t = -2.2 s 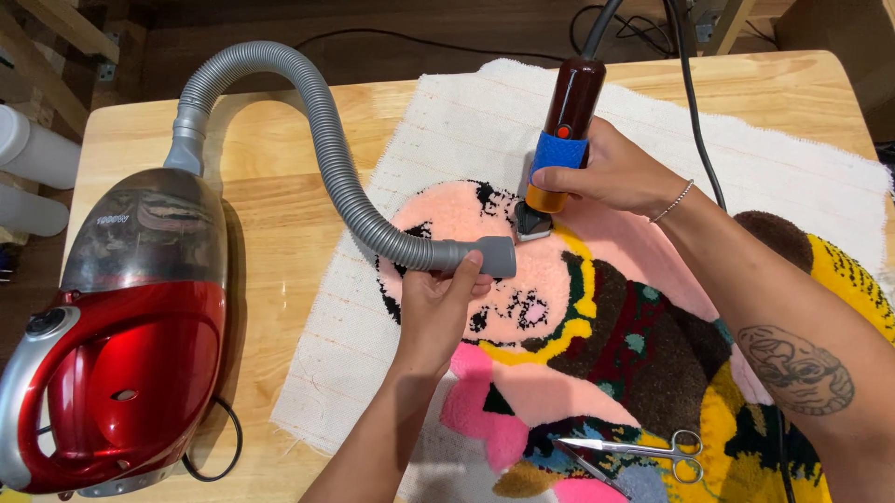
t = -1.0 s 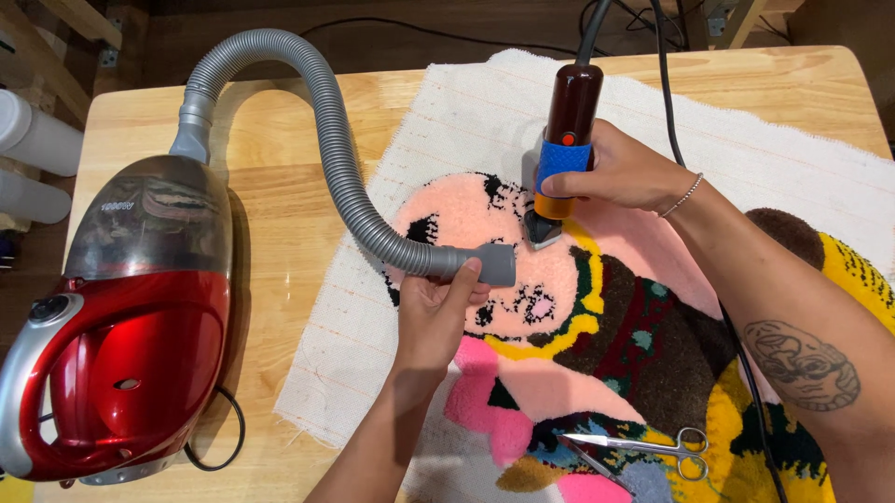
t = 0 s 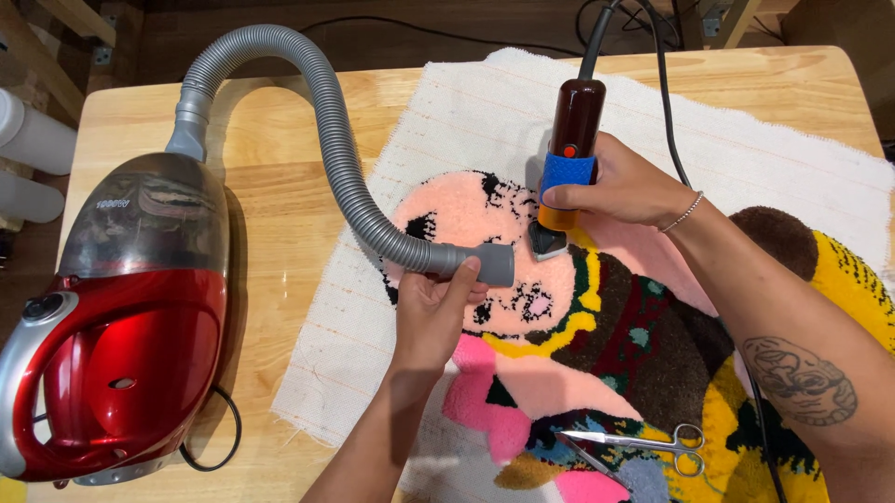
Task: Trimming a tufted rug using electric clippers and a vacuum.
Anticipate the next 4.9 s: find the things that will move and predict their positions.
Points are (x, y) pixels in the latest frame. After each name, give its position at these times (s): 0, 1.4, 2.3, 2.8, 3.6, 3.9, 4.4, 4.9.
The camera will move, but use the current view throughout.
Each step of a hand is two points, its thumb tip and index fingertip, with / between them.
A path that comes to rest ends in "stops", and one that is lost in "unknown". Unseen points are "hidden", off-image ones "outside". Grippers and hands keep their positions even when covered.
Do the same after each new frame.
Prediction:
maroon electric clippers with blue grip: (568, 165) (601, 176) (636, 162) (638, 156) (621, 184) (618, 184) (618, 196) (619, 196)
gray ribbed vacuum hose with nozzle: (327, 106) (329, 108) (341, 103) (367, 95) (362, 99) stops
left hand: (473, 261)/(474, 262) (472, 260)/(473, 263) (490, 251)/(483, 246) (502, 256)/(490, 249) (483, 257)/(478, 255) stops
right hand: (548, 199)/(551, 172) (570, 206)/(570, 188) (600, 184)/(606, 163) (602, 177)/(621, 161) (588, 214)/(598, 178) (580, 216)/(595, 182) (586, 226)/(592, 190) (587, 226)/(599, 193)

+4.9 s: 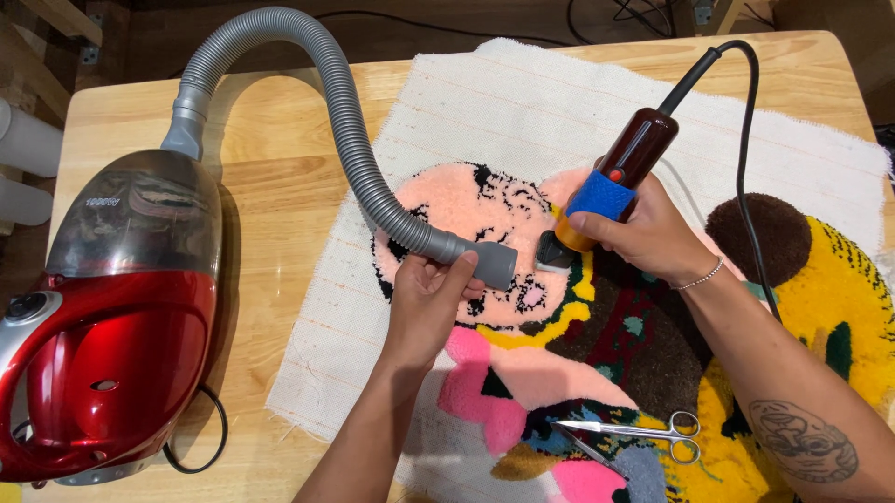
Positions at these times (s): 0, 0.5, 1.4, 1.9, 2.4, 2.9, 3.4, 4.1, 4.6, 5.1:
maroon electric clippers with blue grip: (610, 189) (605, 202) (633, 236) (646, 257) (661, 268) (648, 280) (659, 287) (637, 291) (646, 293) (633, 295)
right hand: (577, 220)/(589, 185) (573, 232)/(584, 208) (588, 259)/(605, 242) (598, 270)/(615, 261) (610, 267)/(628, 271) (600, 280)/(618, 281) (611, 282)/(640, 279) (592, 286)/(620, 284) (597, 285)/(617, 286) (583, 286)/(608, 285)

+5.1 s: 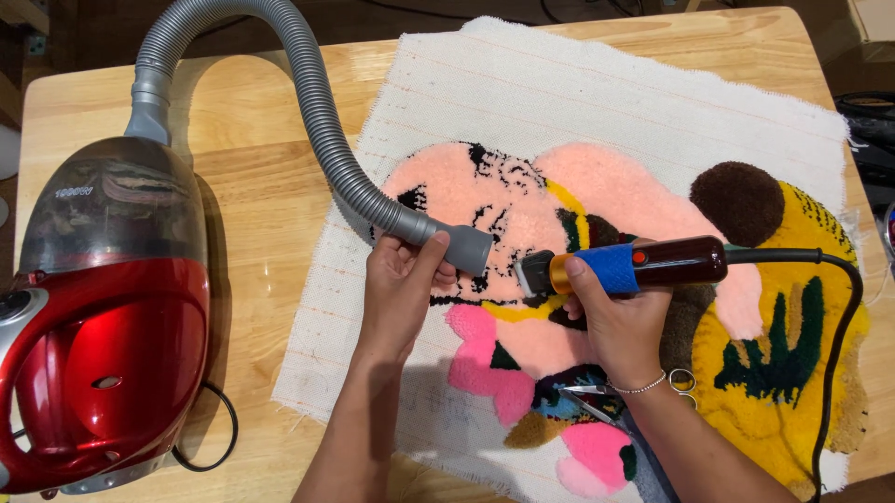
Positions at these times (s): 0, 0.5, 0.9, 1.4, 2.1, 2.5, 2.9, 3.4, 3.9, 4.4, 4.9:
maroon electric clippers with blue grip: (622, 267) (621, 265) (689, 229) (678, 216) (716, 200) (704, 186) (721, 229) (716, 284) (708, 283) (705, 277) (708, 272)
gray ribbed vacuum hose with nozzle: (310, 74) (310, 73) (365, 70) (367, 63) (402, 67) (412, 68) (410, 57) (421, 48) stops
left hand: (442, 235)/(441, 238) (442, 235)/(441, 238) (508, 260)/(503, 255) (531, 226)/(536, 233) (549, 242)/(535, 235) (542, 252)/(533, 247) (545, 227)/(536, 221) (549, 216)/(542, 208) stops
right hand: (573, 261)/(598, 258) (571, 258)/(592, 256) (662, 213)/(658, 227) (678, 206)/(648, 213) (711, 187)/(694, 200) (683, 183)/(674, 185) (687, 252)/(697, 228) (661, 278)/(695, 264) (651, 275)/(683, 266) (652, 270)/(682, 256) (654, 270)/(683, 254)

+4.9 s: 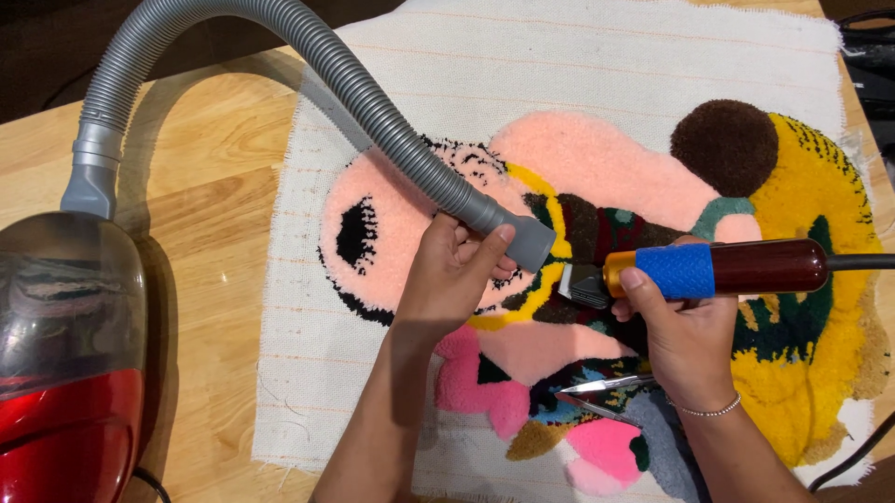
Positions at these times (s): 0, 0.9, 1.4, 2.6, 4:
maroon electric clippers with blue grip: (691, 271) (684, 254) (685, 243) (661, 209) (665, 194)
right hand: (631, 273)/(663, 251) (626, 264)/(648, 245) (628, 257)/(649, 238) (609, 245)/(624, 219) (617, 224)/(635, 207)

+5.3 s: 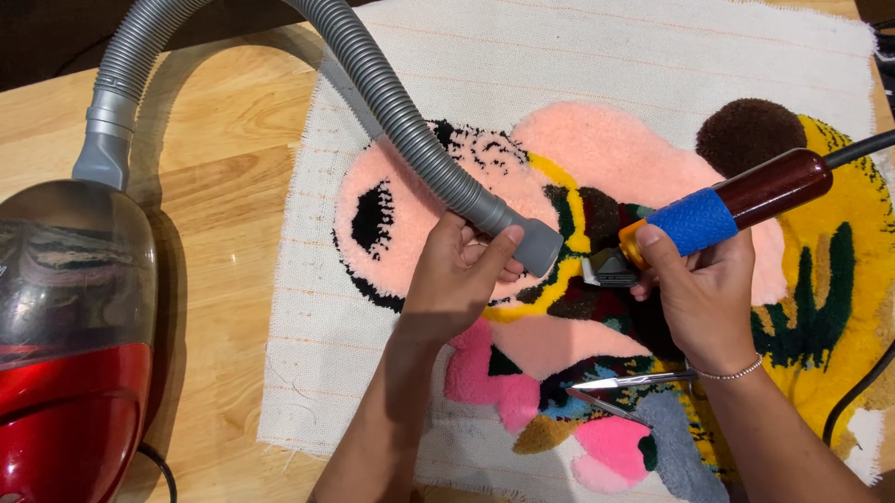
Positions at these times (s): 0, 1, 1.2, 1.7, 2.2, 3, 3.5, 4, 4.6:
maroon electric clippers with blue grip: (705, 217) (685, 209) (681, 205) (667, 191) (644, 176) (631, 173) (610, 181) (600, 182) (593, 183)
right hand: (647, 227)/(670, 218) (626, 230)/(652, 215) (625, 228)/(651, 212) (616, 226)/(637, 200) (607, 221)/(610, 193) (602, 224)/(600, 187) (591, 235)/(586, 194) (586, 237)/(572, 178) (586, 240)/(567, 188)

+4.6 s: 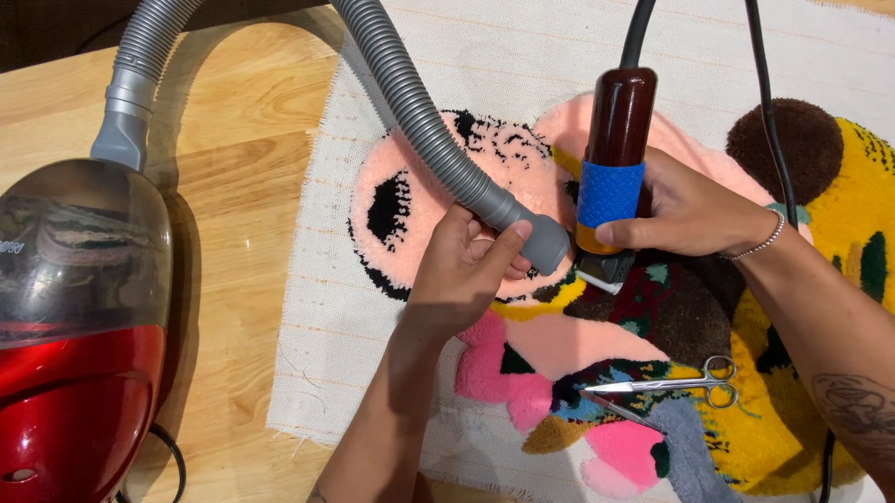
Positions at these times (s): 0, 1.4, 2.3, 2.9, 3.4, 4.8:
maroon electric clippers with blue grip: (613, 179) (653, 180) (670, 217) (695, 227) (686, 241) (690, 241)
right hand: (602, 236)/(585, 183) (627, 238)/(619, 192) (617, 261)/(628, 225) (638, 252)/(658, 227) (622, 265)/(654, 240) (634, 258)/(660, 238)

